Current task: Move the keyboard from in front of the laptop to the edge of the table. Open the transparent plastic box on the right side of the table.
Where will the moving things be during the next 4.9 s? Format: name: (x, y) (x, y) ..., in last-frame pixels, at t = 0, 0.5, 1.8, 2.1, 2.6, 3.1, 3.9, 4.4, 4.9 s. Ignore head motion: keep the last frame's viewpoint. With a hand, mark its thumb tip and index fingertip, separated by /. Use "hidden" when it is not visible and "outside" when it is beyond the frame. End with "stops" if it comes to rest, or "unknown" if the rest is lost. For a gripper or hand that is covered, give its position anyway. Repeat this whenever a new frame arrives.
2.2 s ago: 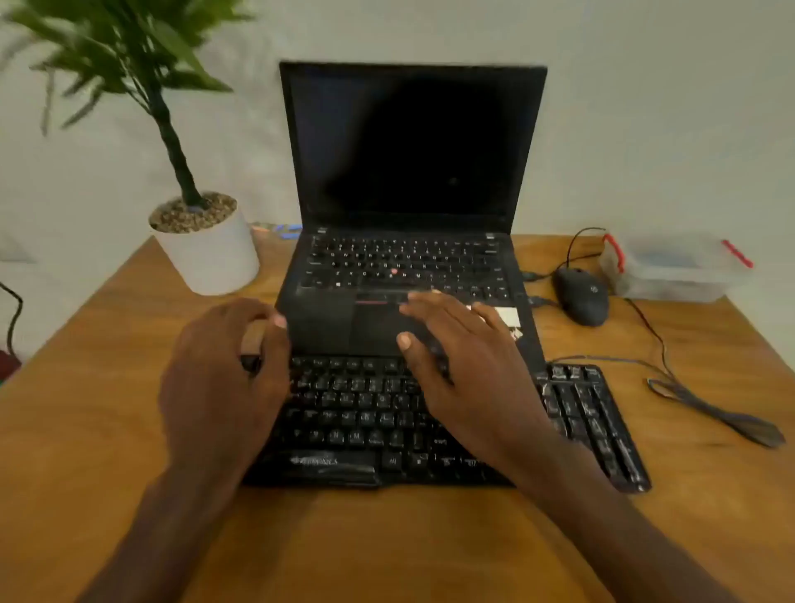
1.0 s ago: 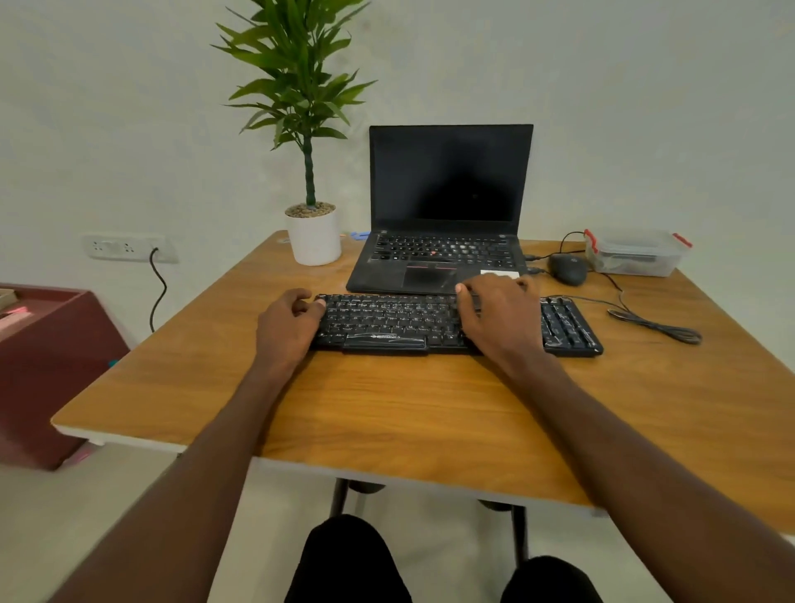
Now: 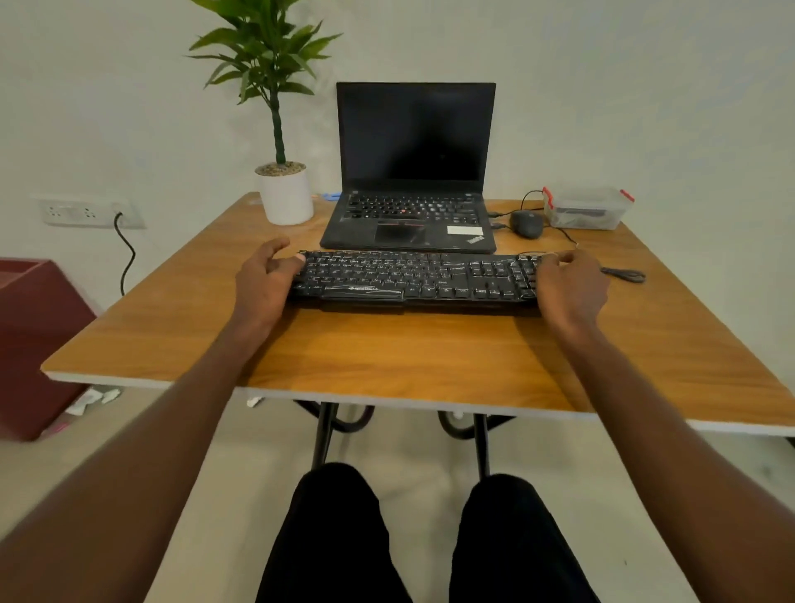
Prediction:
black external keyboard: (422, 277) (420, 312) (408, 310) stops
clear plastic box with red latches: (586, 211) (586, 211) (586, 211) (586, 211) (587, 212) (601, 214) (644, 292) (637, 292) (633, 293)
clear plastic lid: (589, 196) (589, 196) (589, 196) (589, 196) (589, 195) (606, 197) (646, 272) (638, 273) (636, 272)
left hand: (298, 256)/(288, 239) (291, 285)/(276, 265) (468, 254)/(471, 248) (554, 256)/(551, 239) (562, 203)/(565, 196) (588, 199)/(584, 203) (635, 302)/(614, 265) (615, 278)/(587, 260) (586, 263)/(581, 265)
right hand: (556, 257)/(558, 257) (557, 291)/(571, 289) (611, 283)/(603, 267) (618, 246)/(618, 236) (648, 188)/(634, 203) (648, 201)/(641, 196) (729, 285)/(731, 276) (724, 278)/(715, 275) (714, 266)/(701, 279)

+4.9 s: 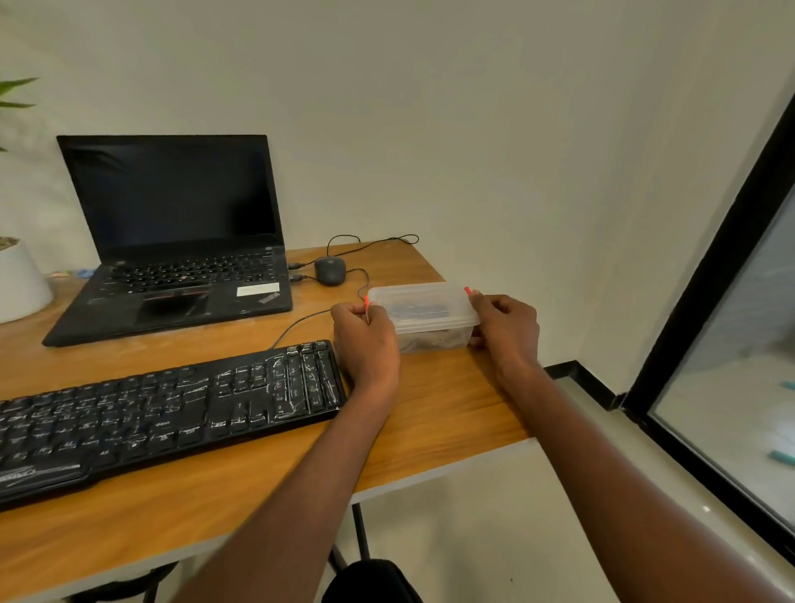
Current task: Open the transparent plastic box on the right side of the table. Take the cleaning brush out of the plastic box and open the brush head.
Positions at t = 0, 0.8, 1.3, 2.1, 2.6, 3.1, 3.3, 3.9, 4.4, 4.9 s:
clear plastic lid: (421, 305) (423, 306) (424, 301) (473, 315) (449, 394) (450, 394) (459, 390) stops
black cleaning brush: hidden hidden hidden hidden (417, 322) (417, 322) (417, 322) (410, 306) (311, 294) (197, 250)
left hand: (369, 306)/(366, 309) (368, 321)/(360, 299) (386, 319)/(378, 285) (422, 333)/(421, 289) (367, 415)/(402, 404) (393, 393)/(408, 370) (386, 344)/(388, 320) (390, 336)/(382, 315) (210, 315)/(219, 294) (152, 250)/(170, 253)
right hand: (473, 288)/(471, 302) (489, 315)/(480, 302) (490, 316)/(476, 293) (520, 336)/(537, 306) (535, 409)/(511, 388) (528, 380)/(507, 367) (460, 321)/(455, 305) (405, 314)/(408, 292) (288, 315)/(319, 267) (190, 263)/(204, 234)

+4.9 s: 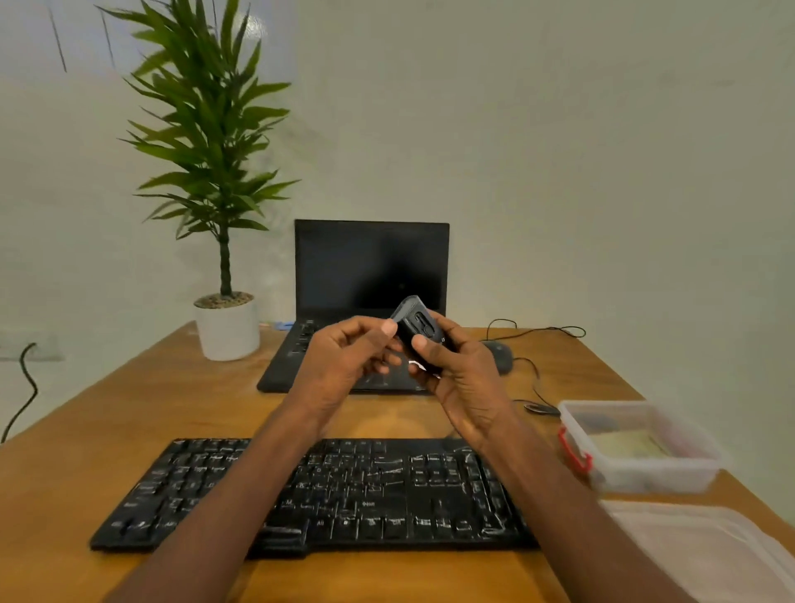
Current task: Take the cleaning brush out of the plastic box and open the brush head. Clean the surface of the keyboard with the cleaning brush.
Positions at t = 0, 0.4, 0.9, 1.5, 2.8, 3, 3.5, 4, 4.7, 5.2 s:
black cleaning brush: (422, 332) (416, 349) (417, 354) (413, 352) (458, 410) (490, 437) (473, 430) (195, 391) (167, 419) (185, 402)
left hand: (388, 328)/(393, 331) (379, 340)/(386, 333) (382, 347)/(390, 337) (382, 346)/(389, 341) (321, 336)/(327, 350) (199, 394)/(211, 407) (140, 432)/(147, 435) (145, 583)/(156, 424) (164, 544)/(156, 413) (165, 551)/(157, 413)
right hand: (416, 345)/(422, 315) (418, 352)/(416, 330) (417, 354)/(418, 337) (419, 344)/(418, 334) (472, 376)/(494, 363) (497, 397)/(526, 383) (480, 383)/(504, 379) (190, 373)/(199, 337) (156, 405)/(150, 364) (182, 394)/(187, 358)

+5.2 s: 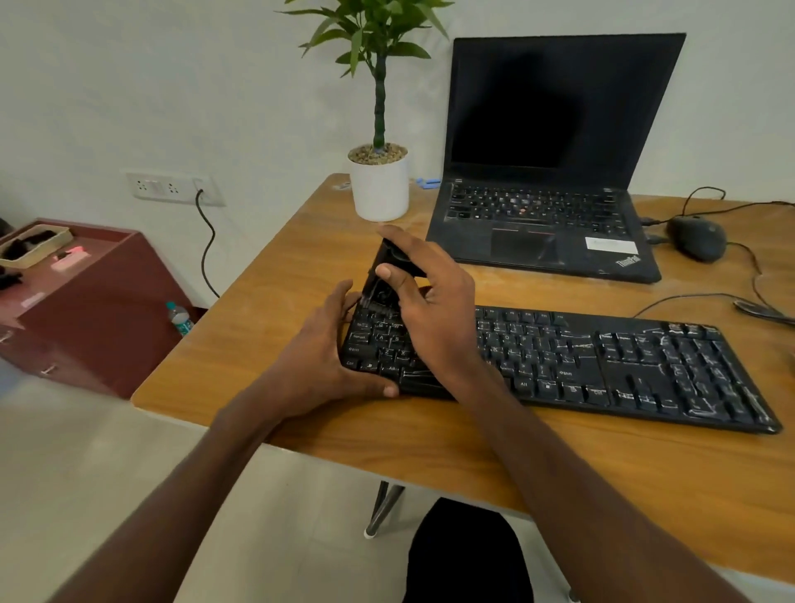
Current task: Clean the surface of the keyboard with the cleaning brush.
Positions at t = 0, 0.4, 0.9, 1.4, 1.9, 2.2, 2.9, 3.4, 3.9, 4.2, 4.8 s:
black cleaning brush: (393, 274) (386, 295) (385, 268) (397, 262) (378, 265) (380, 263) (378, 253) (378, 255) (380, 260) (385, 271) (407, 254)
right hand: (390, 266)/(390, 229) (377, 285)/(373, 245) (358, 272)/(370, 234) (378, 269)/(401, 229) (363, 272)/(384, 231) (364, 268)/(388, 231) (359, 266)/(382, 227) (361, 268)/(380, 227) (354, 263)/(380, 229) (368, 273)/(394, 237) (389, 266)/(411, 227)

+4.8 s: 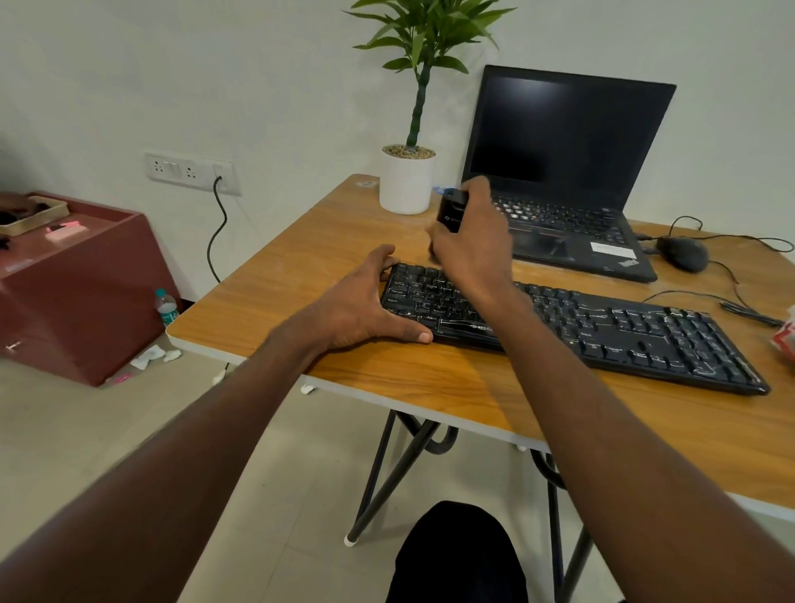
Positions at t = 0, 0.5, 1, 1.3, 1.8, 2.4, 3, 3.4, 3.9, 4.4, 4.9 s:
black cleaning brush: (450, 221) (462, 239) (461, 234) (478, 236) (456, 237) (470, 231) (439, 225) (462, 240) (517, 246) (522, 250) (534, 252)
left hand: (432, 342)/(399, 246) (432, 342)/(400, 250) (431, 340)/(399, 249) (431, 340)/(399, 252) (429, 341)/(399, 252) (430, 339)/(400, 251) (429, 339)/(398, 253) (429, 339)/(400, 252) (430, 340)/(403, 255) (432, 338)/(405, 254) (477, 317)/(420, 249)
right hand: (432, 231)/(456, 197) (445, 246)/(467, 210) (441, 243)/(461, 207) (458, 247)/(473, 206) (441, 246)/(455, 211) (448, 230)/(470, 195) (428, 228)/(446, 193) (446, 243)/(459, 204) (497, 253)/(515, 210) (508, 256)/(538, 212) (527, 253)/(561, 227)

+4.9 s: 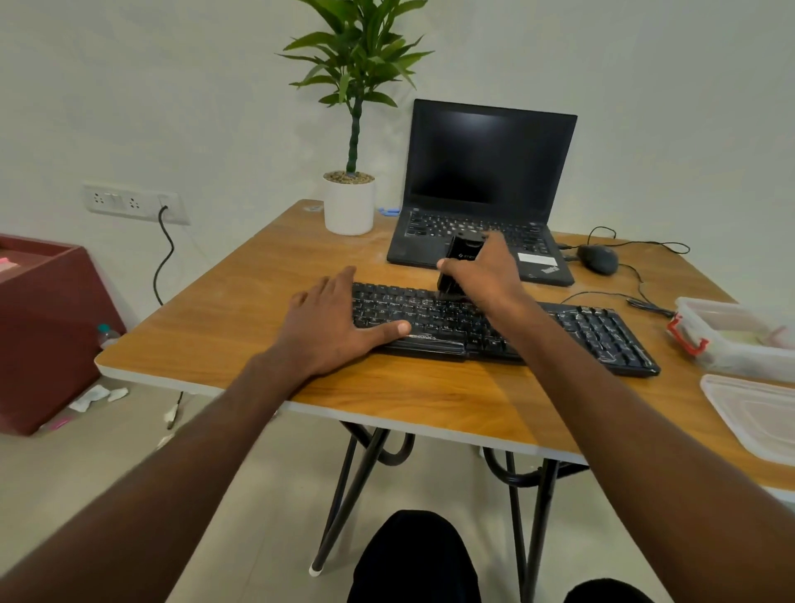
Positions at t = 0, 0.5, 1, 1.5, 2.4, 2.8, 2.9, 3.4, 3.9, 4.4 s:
black cleaning brush: (458, 264) (488, 265) (494, 256) (525, 266) (552, 268) (569, 273) (581, 272) (605, 276) (621, 280) (607, 276)
left hand: (407, 325)/(356, 266) (376, 286)/(350, 266) (372, 285)/(351, 272) (383, 291)/(353, 274) (382, 290)/(356, 278) (387, 295)/(357, 275) (398, 297)/(368, 273) (516, 309)/(474, 287) (514, 315)/(466, 305) (511, 314)/(467, 305)
right hand: (451, 265)/(479, 240) (474, 271)/(497, 244) (476, 257)/(506, 236) (511, 273)/(534, 245) (531, 270)/(563, 246) (556, 269)/(593, 244) (562, 270)/(600, 236) (596, 269)/(631, 239) (602, 278)/(628, 246) (595, 283)/(620, 253)

